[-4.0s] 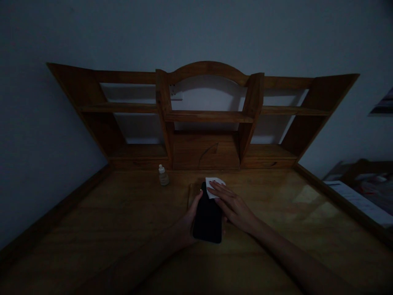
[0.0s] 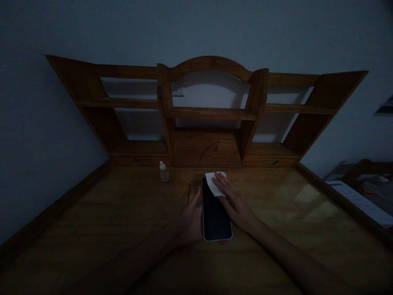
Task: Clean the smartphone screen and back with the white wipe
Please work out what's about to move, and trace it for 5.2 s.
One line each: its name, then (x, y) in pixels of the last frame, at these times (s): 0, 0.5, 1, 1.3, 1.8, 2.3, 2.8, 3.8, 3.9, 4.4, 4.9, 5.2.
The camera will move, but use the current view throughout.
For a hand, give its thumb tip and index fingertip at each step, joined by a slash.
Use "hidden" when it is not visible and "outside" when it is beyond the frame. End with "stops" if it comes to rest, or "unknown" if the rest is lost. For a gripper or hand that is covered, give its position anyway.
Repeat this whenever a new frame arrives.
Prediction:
white wipe: (215, 184) (219, 180) (228, 181) (229, 183) (229, 183) (230, 177) (230, 178) (227, 178) (226, 178) (226, 179) (229, 182) (230, 183)
right hand: (221, 196)/(214, 180) (225, 190)/(219, 177) (229, 185)/(225, 189) (232, 180)/(227, 182) (231, 178)/(226, 181) (234, 175)/(227, 175) (233, 176)/(227, 176) (230, 181)/(221, 186) (228, 183)/(219, 190) (228, 184)/(218, 188) (229, 182)/(223, 185) (231, 180)/(226, 184)

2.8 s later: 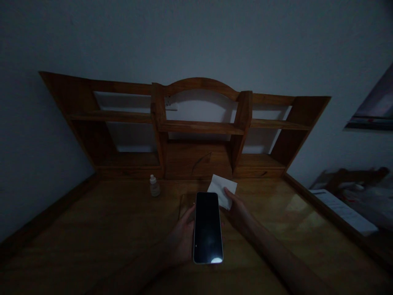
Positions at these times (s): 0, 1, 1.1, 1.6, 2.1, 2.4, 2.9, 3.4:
right hand: (224, 189)/(219, 189) (221, 194)/(212, 200) (219, 197)/(211, 204) (219, 197)/(209, 202) (219, 195)/(214, 199) (222, 193)/(217, 198) (222, 194)/(220, 195) (223, 191)/(218, 192)

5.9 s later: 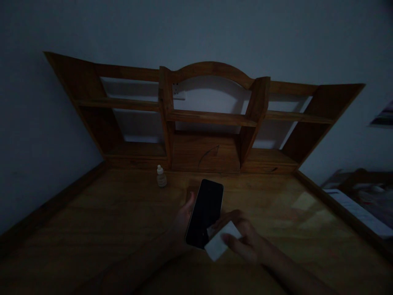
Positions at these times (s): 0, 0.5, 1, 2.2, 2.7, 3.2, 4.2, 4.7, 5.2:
white smartphone: hidden (197, 208) (212, 217) (213, 213) (213, 212) (214, 214) hidden hidden (215, 218)
white wipe: (222, 240) (247, 196) hidden (238, 186) (230, 187) (224, 190) (217, 193) (215, 194) (213, 196)
right hand: (224, 235)/(220, 243) (248, 188)/(246, 189) unknown

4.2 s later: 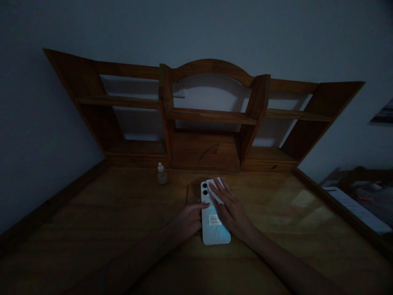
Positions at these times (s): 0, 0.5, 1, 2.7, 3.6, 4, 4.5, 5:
white wipe: (217, 190) (215, 191) (213, 193) (222, 192) (225, 189) (224, 192) (218, 194) (206, 210)
right hand: (218, 203)/(212, 185) (216, 205)/(208, 189) (214, 207)/(206, 191) (224, 198)/(216, 191) (226, 194)/(219, 183) (227, 198)/(218, 188) (217, 215)/(207, 203) (211, 233)/(193, 222)

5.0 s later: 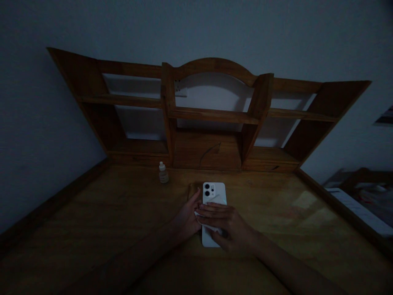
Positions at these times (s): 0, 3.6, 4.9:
white wipe: (208, 209) hidden (219, 190)
left hand: (203, 190)/(215, 201) (216, 221)/(217, 202) (216, 224)/(217, 204)

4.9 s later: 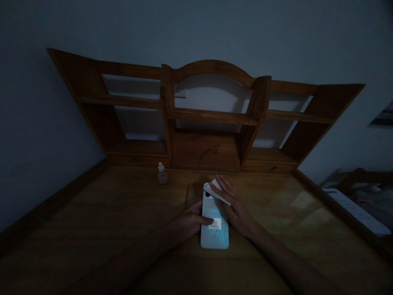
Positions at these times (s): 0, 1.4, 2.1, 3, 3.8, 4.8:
white wipe: (217, 191) (222, 195) (224, 190) (217, 201) (221, 192) (214, 194)
right hand: (221, 202)/(213, 186) (222, 205)/(210, 197) (226, 199)/(217, 186) (220, 214)/(209, 201) (223, 199)/(215, 186) (216, 205)/(207, 191)

